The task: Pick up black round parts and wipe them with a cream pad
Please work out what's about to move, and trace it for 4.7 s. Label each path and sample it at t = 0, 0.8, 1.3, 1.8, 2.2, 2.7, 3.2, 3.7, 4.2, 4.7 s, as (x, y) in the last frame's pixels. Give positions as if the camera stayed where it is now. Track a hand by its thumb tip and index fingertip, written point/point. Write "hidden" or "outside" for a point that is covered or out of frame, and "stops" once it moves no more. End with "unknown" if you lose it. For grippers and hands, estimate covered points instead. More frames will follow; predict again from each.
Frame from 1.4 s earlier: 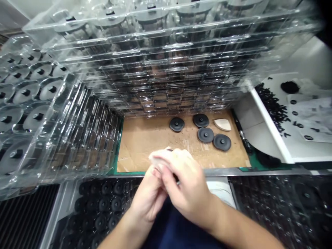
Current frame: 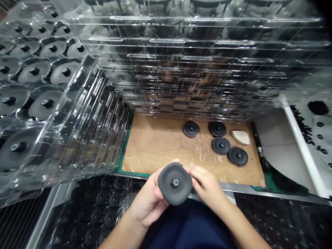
black round plastic part: (175, 183) (174, 181) (174, 180) (175, 178) (171, 167) (176, 177) (189, 190) (186, 192) (187, 196) (186, 186)
cream wiping pad: hidden (194, 171) (192, 175) (191, 179) (195, 173) (187, 200) (193, 176) (202, 189) (194, 179) (183, 173)
right hand: (191, 170)/(183, 166) (199, 180)/(175, 178) (192, 171)/(185, 169) (200, 183)/(181, 176) (199, 169)/(193, 166) (183, 190)/(168, 184) (213, 186)/(189, 182) (203, 182)/(195, 177) (202, 187)/(178, 187) (205, 181)/(182, 181)

